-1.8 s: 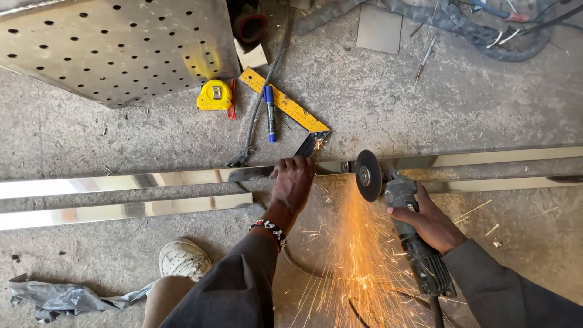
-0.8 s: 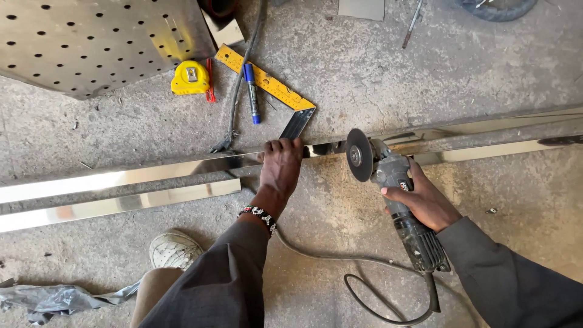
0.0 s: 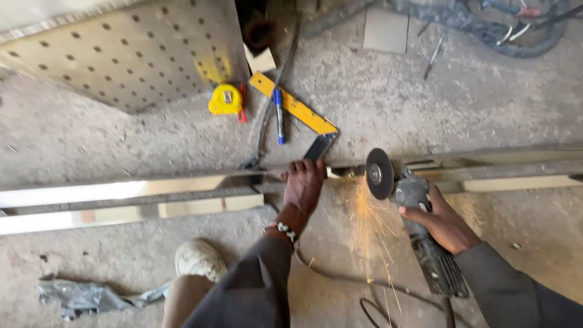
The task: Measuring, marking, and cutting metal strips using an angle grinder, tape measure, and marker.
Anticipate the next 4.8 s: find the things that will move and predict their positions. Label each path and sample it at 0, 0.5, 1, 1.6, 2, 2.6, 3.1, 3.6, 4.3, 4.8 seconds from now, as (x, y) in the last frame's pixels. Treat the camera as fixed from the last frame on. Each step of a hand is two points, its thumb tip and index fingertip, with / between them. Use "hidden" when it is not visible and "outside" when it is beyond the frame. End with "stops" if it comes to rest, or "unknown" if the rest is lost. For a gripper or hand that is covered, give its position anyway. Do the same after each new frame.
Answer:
gray angle grinder: (419, 220) (417, 230) (429, 249) (416, 244) (415, 237) (438, 245) (439, 246) (430, 234) (430, 221) (427, 226)
long shiny metal square tube: (326, 173) (319, 176) (321, 185) (318, 186) (316, 184) (319, 186) (317, 187) stops
black power cord: (335, 277) (335, 277) (335, 277) (335, 277) (335, 277) (325, 282) (313, 313) stops
left hand: (312, 177)/(313, 177) (309, 182)/(309, 170) (299, 192)/(306, 182) (294, 193)/(301, 185) (296, 189)/(303, 182) (301, 275)/(313, 278) (291, 212)/(301, 198) (284, 199)/(293, 186) stops
right hand: (392, 211)/(426, 186) (400, 219)/(430, 193) (416, 234)/(434, 203) (389, 229)/(410, 196) (385, 229)/(417, 192) (425, 228)/(417, 206) (414, 230)/(417, 193) (406, 217)/(402, 185) (405, 205)/(411, 177) (403, 210)/(416, 179)

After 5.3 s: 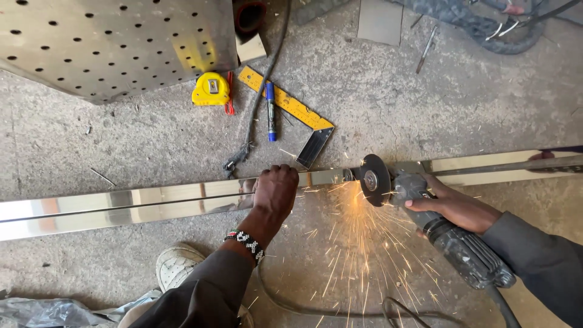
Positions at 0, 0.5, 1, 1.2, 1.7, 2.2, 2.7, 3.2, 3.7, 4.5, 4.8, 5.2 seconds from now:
gray angle grinder: (432, 221) (430, 205) (438, 221) (450, 229) (441, 237) (430, 239) (427, 228) (427, 227) (426, 230) (426, 227) (424, 219) (422, 232)
left hand: (282, 191)/(289, 179) (281, 191)/(287, 179) (278, 185)/(291, 169) (279, 185)/(293, 165) (275, 186)/(288, 172) (283, 188)/(291, 180) stops
right hand: (409, 203)/(417, 168) (408, 188)/(428, 156) (424, 204)/(427, 163) (434, 212)/(432, 169) (425, 220)/(430, 177) (413, 220)/(414, 181) (412, 212)/(415, 174) (409, 211)/(415, 171) (410, 218)/(424, 180) (408, 210)/(414, 172) (406, 202)/(419, 165) (406, 216)/(419, 183)

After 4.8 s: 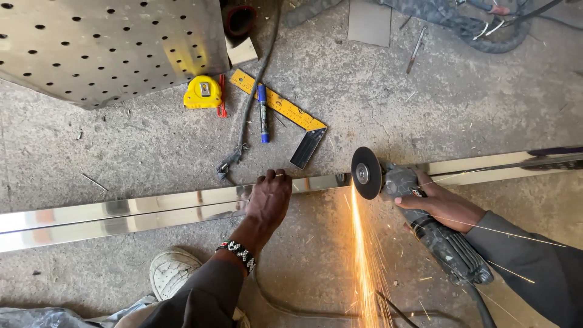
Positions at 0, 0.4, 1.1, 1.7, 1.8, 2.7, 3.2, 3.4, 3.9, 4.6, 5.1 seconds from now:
gray angle grinder: (417, 217) (416, 230) (437, 233) (422, 243) (419, 243) (413, 231) (411, 221) (410, 220) (411, 238) (410, 227) (407, 228)
right hand: (398, 201)/(411, 164) (399, 215)/(412, 182) (424, 216)/(430, 174) (409, 225)/(413, 186) (405, 225)/(409, 185) (395, 211)/(413, 184) (393, 209)/(414, 178) (394, 206)/(413, 178) (385, 223)/(408, 189) (378, 213)/(405, 181) (381, 212)/(408, 184)

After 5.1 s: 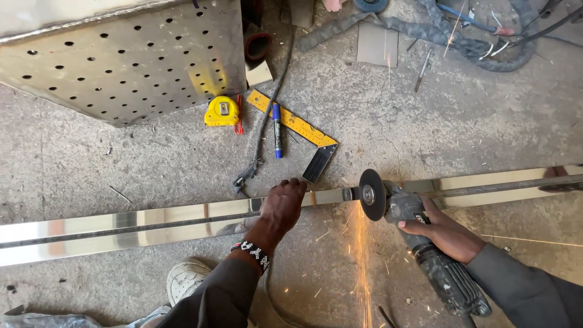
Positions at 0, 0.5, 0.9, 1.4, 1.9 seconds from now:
gray angle grinder: (420, 242) (419, 242) (401, 186) (417, 191) (444, 233)
left hand: (294, 204)/(301, 195) (293, 203)/(302, 196) (434, 261)/(384, 203) (398, 267)/(410, 211) (473, 305)/(442, 262)
right hand: (393, 227)/(420, 199) (412, 226)/(425, 190) (394, 181)/(404, 171) (413, 181)/(417, 174) (444, 231)/(428, 212)

